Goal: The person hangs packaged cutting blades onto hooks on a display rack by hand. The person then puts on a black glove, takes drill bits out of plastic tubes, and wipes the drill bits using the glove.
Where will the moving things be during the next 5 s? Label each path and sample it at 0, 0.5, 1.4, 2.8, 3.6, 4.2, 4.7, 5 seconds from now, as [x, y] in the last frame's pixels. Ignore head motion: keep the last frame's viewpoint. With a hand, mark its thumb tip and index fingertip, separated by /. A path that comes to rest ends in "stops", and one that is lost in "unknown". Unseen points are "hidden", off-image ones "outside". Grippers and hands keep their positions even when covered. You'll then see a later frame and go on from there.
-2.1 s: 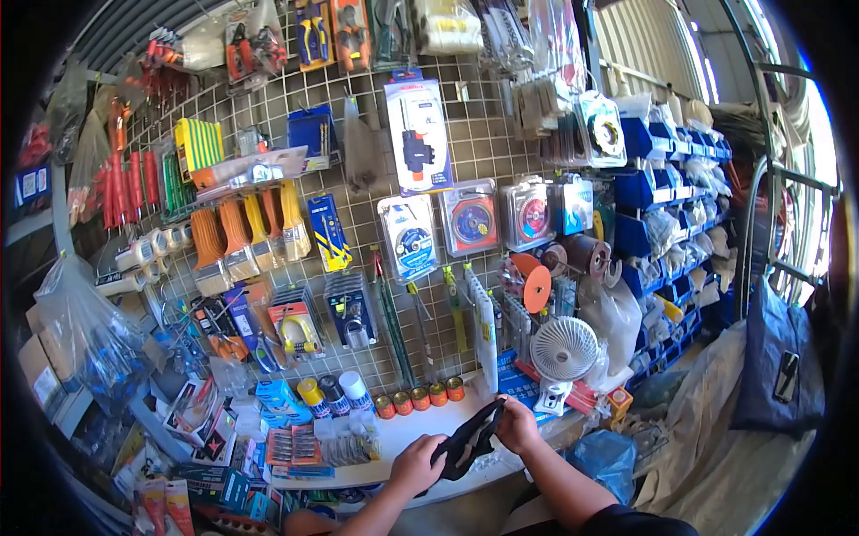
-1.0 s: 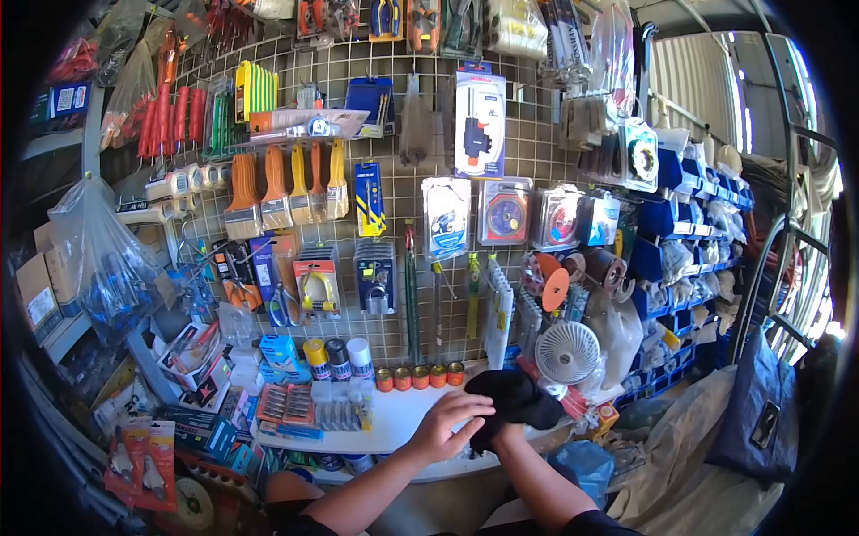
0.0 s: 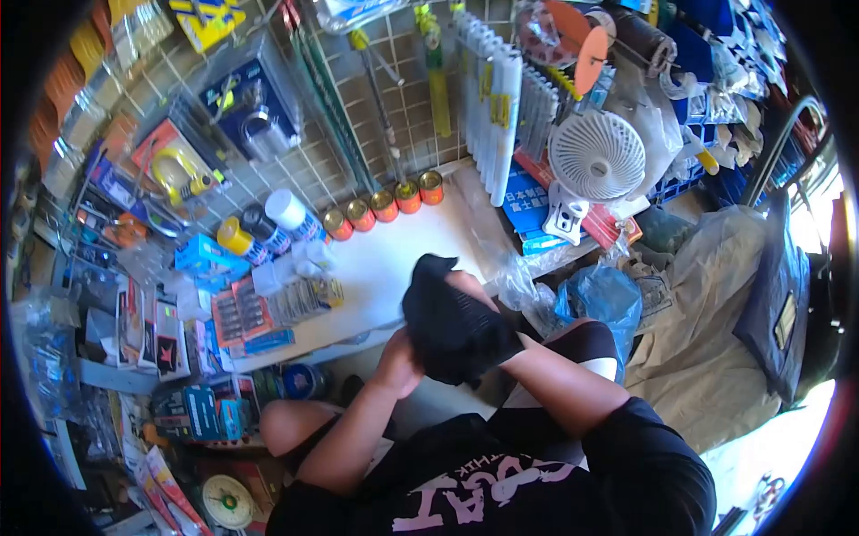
black cloth: [454, 326] [386, 338] [451, 333] [468, 286] [506, 276] [527, 269] [543, 246] [545, 246]
left hand: [416, 325]/[436, 313] [417, 332]/[397, 293] outside [480, 287]/[444, 252] [509, 250]/[468, 194] [546, 281]/[522, 277] [504, 179]/[484, 153] [534, 200]/[518, 206]
right hand: [431, 339]/[421, 306] [430, 309]/[409, 281] [457, 307]/[439, 279] [474, 261]/[447, 232] [473, 253]/[472, 204] [477, 262]/[483, 236] [514, 218]/[537, 212] [529, 214]/[537, 201]

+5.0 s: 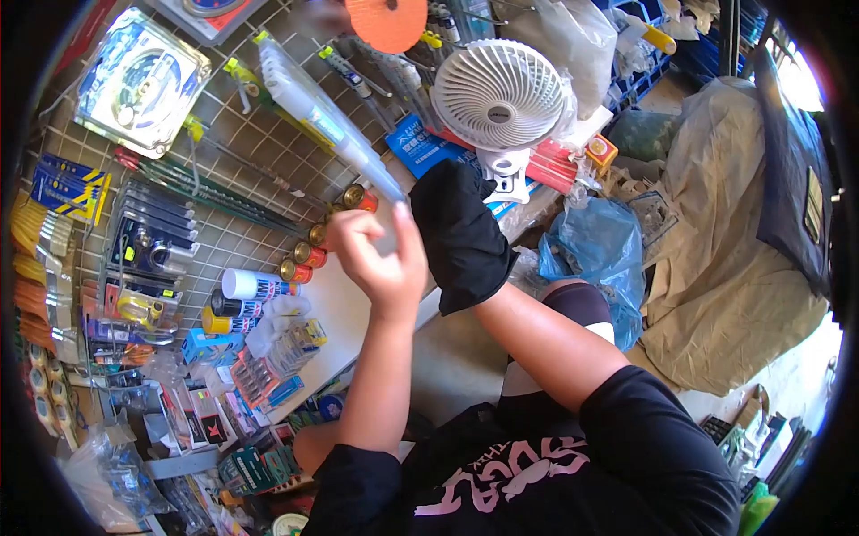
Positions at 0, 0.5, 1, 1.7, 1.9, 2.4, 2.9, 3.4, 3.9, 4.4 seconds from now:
black cloth: [460, 236] [461, 268] [476, 230] [482, 229] [484, 232] [494, 236] [485, 228] [478, 230] [482, 237] [439, 255]
small white clip fan: [499, 98] [510, 94] [501, 101] [515, 101] [518, 103] [513, 97] stops
drill bit in clear plastic tube: hidden hidden hidden hidden hidden hidden hidden [423, 97] [442, 104] [453, 115]
left hand: [401, 206]/[378, 226] [558, 122]/[563, 62] [537, 108]/[551, 57] [553, 109]/[570, 69] [556, 112]/[575, 71] [559, 99]/[567, 57] [452, 105]/[440, 93] [440, 105]/[427, 108] [470, 135]/[455, 138] [499, 153]/[486, 154]
right hand: [428, 208]/[429, 191] [405, 229]/[414, 191] [450, 190]/[443, 176] [450, 192]/[446, 178] [451, 190]/[448, 177] [441, 183]/[439, 170] [447, 194]/[446, 181] [431, 198]/[431, 186] [431, 208]/[433, 194] [423, 218]/[427, 205]

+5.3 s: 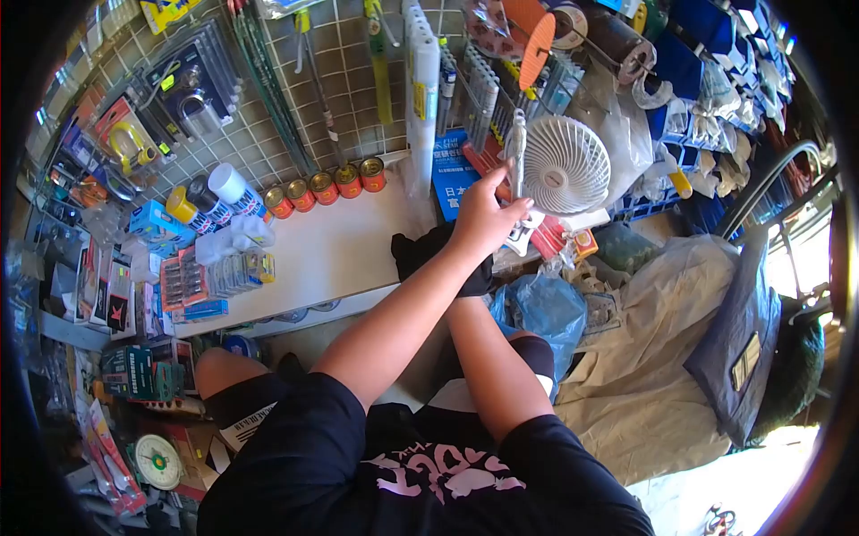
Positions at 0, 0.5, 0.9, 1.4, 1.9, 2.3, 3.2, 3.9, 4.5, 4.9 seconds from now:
black cloth: [429, 255] [426, 254] [427, 256] [428, 235] [384, 306] [377, 321] [414, 274] [406, 289] [389, 293] [380, 291]
drill bit in clear plastic tube: [518, 155] [518, 155] [516, 158] [516, 207] [380, 312] [335, 346] [352, 266] [395, 272] [374, 270] [375, 268]
left hand: [529, 204]/[517, 167] [544, 204]/[538, 180] [529, 201]/[527, 176] [511, 257]/[530, 231] [339, 306]/[345, 340] [330, 343]/[352, 339] [334, 316]/[345, 298] [358, 326]/[361, 303] [354, 339]/[340, 309] [356, 319]/[365, 309]
right hand: [417, 223]/[428, 214] [410, 223]/[422, 215] [405, 228]/[418, 220] [414, 238]/[429, 229] [341, 290]/[338, 280] [336, 322]/[342, 286] [375, 252]/[381, 247] [384, 254]/[392, 247] [356, 278]/[366, 250] [337, 280]/[351, 275]

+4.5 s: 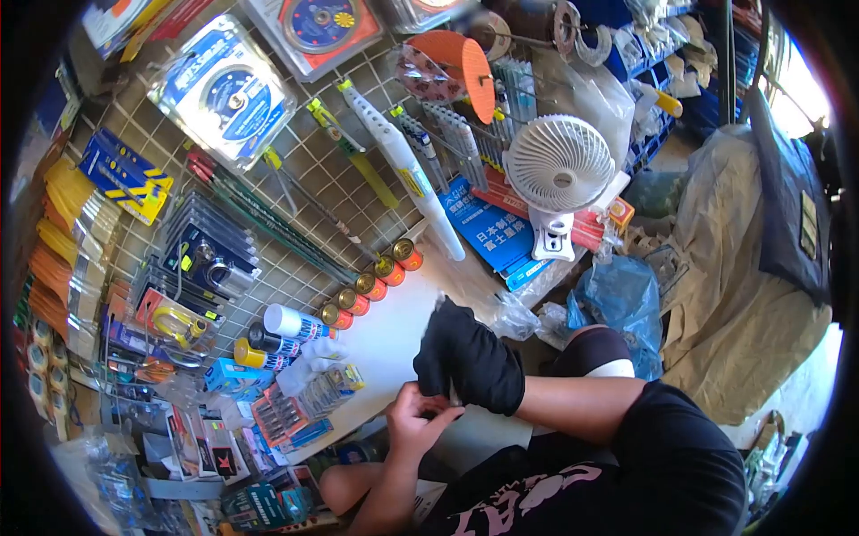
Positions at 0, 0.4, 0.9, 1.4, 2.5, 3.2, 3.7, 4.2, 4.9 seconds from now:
black cloth: [468, 359] [459, 362] [445, 384] [439, 405] [445, 399] [457, 376] [496, 334] [511, 298] [515, 300]
drill bit in clear plastic tube: [447, 346] [469, 332] [418, 337] [396, 361] [369, 379] [416, 318] [435, 275] stops
left hand: [456, 407]/[433, 388] [450, 391]/[455, 378] [385, 387]/[387, 378] [383, 382]/[394, 369] [361, 389]/[366, 372] [420, 309]/[418, 315] [503, 213]/[502, 205] [499, 170]/[478, 163] [497, 172]/[485, 163]
right hand: [434, 359]/[432, 331] [419, 369]/[429, 359] [417, 404]/[417, 385] [413, 408]/[406, 402] [422, 419]/[404, 404] [439, 390]/[440, 392] [467, 324]/[461, 320] [484, 299]/[474, 284] [489, 304]/[475, 289]

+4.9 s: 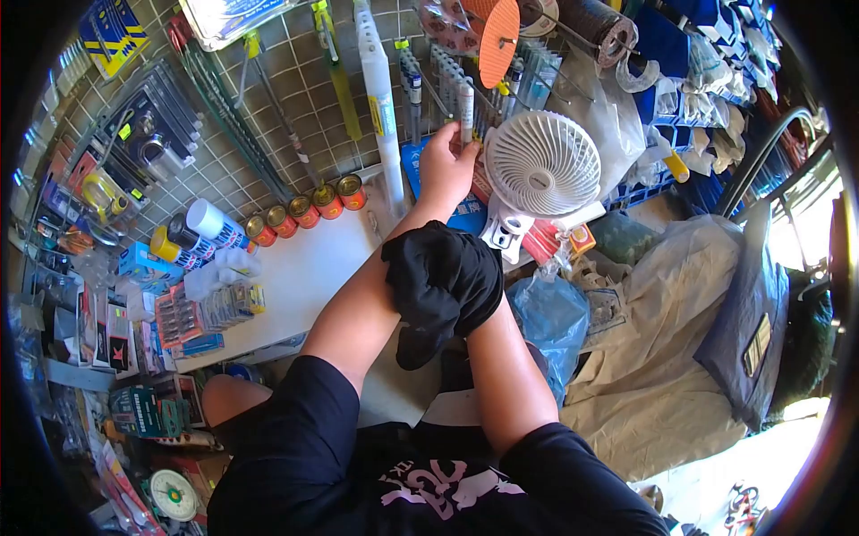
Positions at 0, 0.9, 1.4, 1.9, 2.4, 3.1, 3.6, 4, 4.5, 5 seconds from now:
black cloth: [440, 281] [439, 294] [441, 301] [408, 297] [369, 309] [369, 306] [357, 295] [366, 312] [366, 333] [338, 350]
drill bit in clear plastic tube: [466, 114] [471, 129] [492, 158] [315, 302] [338, 305] [336, 307] [345, 281] [351, 320] [348, 334] [326, 278]
left hand: [477, 145]/[469, 131] [467, 147]/[471, 119] [490, 196]/[489, 144] [303, 312]/[325, 302] [323, 346]/[336, 336] [328, 343]/[334, 333] [337, 331]/[342, 317] [343, 346]/[343, 328] [353, 355]/[345, 342] [337, 343]/[339, 341]
right hand: [413, 275]/[403, 254] [414, 296]/[406, 270] [427, 284]/[413, 273] [378, 285]/[382, 269] [331, 311]/[337, 273] [339, 303]/[335, 271] [306, 295]/[315, 283] [372, 250]/[356, 272] [375, 267]/[350, 297] [314, 294]/[311, 327]

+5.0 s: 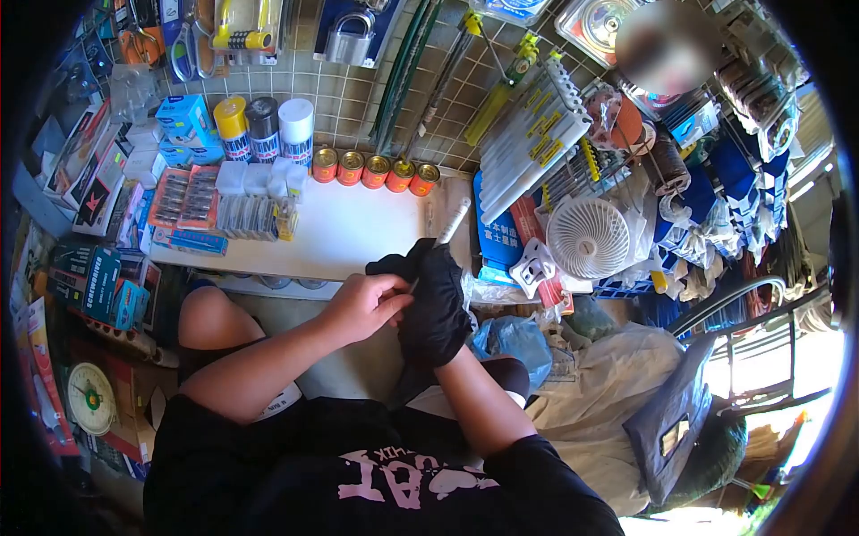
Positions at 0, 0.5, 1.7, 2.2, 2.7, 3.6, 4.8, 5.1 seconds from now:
black cloth: [432, 306] [399, 330] hidden [408, 332] [372, 330] [372, 339] [502, 295] [509, 289]
drill bit in clear plastic tube: [442, 241] [386, 257] hidden [407, 242] [315, 258] [338, 246] hidden hidden
left hand: [411, 301]/[408, 300] [379, 271]/[389, 263] [601, 259]/[587, 223] [415, 257]/[421, 254] [304, 247]/[310, 230] [342, 233]/[350, 221] [555, 198]/[545, 179] [544, 194]/[541, 180]
right hand: [434, 249]/[413, 276] [355, 310]/[371, 286] [387, 276]/[396, 255] [366, 295]/[367, 276] [355, 282]/[338, 288] [363, 331]/[371, 322] [506, 266]/[494, 248] [511, 263]/[499, 245]

